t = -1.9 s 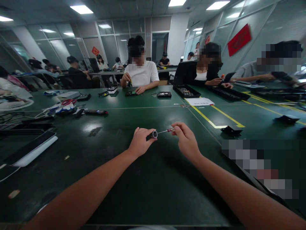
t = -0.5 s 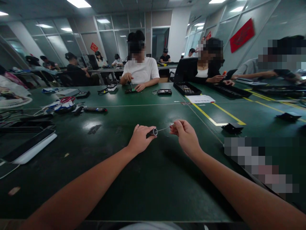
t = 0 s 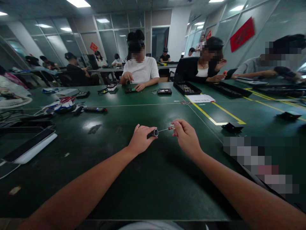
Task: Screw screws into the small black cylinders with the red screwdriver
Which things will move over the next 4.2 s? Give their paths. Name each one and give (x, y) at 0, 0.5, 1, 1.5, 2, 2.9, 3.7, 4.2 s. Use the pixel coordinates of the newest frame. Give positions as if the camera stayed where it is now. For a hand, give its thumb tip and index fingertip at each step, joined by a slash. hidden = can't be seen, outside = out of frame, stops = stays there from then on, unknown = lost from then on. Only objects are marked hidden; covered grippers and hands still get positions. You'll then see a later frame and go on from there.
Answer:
red screwdriver: (170, 128) (170, 128) (172, 126) (170, 126) (171, 129) (173, 127) (177, 122) (177, 123)
small black cylinder: (153, 134) (152, 133) (152, 132) (152, 132) (153, 134) (151, 133) (151, 127) (158, 133)
left hand: (156, 136)/(157, 129) (156, 136)/(156, 128) (155, 135)/(156, 128) (155, 135)/(156, 127) (157, 137)/(158, 130) (154, 136)/(156, 128) (154, 129)/(155, 126) (161, 137)/(161, 134)
right hand: (175, 122)/(172, 125) (175, 122)/(172, 123) (178, 119)/(176, 124) (175, 121)/(172, 123) (175, 123)/(172, 124) (177, 120)/(175, 124) (185, 116)/(181, 119) (184, 117)/(180, 120)

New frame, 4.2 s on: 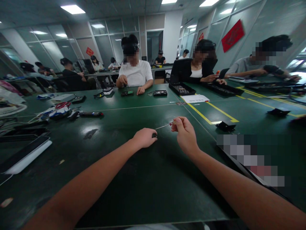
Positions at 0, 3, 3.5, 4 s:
small black cylinder: (153, 135) hidden hidden (30, 162)
right hand: (177, 118)/(173, 121) (171, 120)/(169, 124) stops

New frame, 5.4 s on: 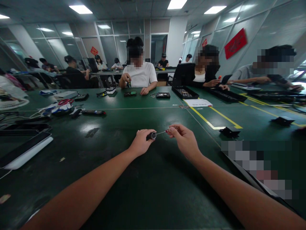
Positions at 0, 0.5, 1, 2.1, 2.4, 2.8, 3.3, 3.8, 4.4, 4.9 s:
right hand: (169, 127)/(168, 128) (171, 127)/(169, 126) (170, 127)/(169, 127) (173, 127)/(171, 127) (172, 128)/(170, 126) (172, 126)/(168, 130) (172, 127)/(167, 130) (174, 126)/(168, 128) (172, 129)/(171, 127) (177, 122)/(176, 128)

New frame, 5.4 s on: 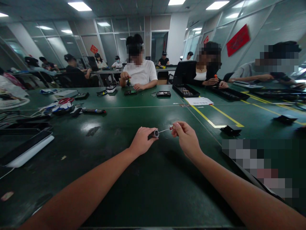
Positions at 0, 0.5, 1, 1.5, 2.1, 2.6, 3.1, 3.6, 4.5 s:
red screwdriver: (171, 128) (170, 131) (169, 130) (169, 130) (170, 129) (176, 127) (182, 121) (179, 122) (174, 126)
small black cylinder: (153, 134) (152, 134) (152, 133) (151, 133) (152, 134) (149, 133) (155, 128) (158, 129) (82, 141)
left hand: (157, 138)/(158, 130) (155, 137)/(157, 130) (155, 137)/(157, 130) (155, 137)/(156, 129) (154, 136)/(157, 130) (154, 135)/(154, 130) (161, 131)/(158, 130) (161, 132)/(161, 131) (86, 132)/(89, 131)
right hand: (174, 123)/(172, 126) (174, 125)/(170, 127) (173, 127)/(173, 126) (173, 125)/(172, 127) (175, 123)/(173, 127) (181, 121)/(178, 124) (191, 115)/(186, 119) (188, 117)/(183, 120) (181, 121)/(177, 124)

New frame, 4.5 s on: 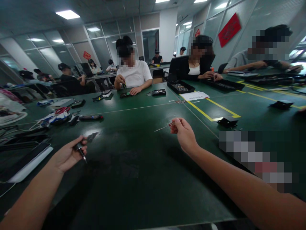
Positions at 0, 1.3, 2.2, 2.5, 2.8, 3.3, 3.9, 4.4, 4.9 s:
small black cylinder: (79, 149) (29, 166) (31, 166) (31, 166) (32, 167) (34, 167) (34, 166) (78, 141) (117, 137)
left hand: (82, 140)/(85, 139) (33, 162)/(30, 158) unknown
right hand: (175, 118)/(172, 122) (171, 120)/(169, 124) (170, 120)/(168, 125) stops

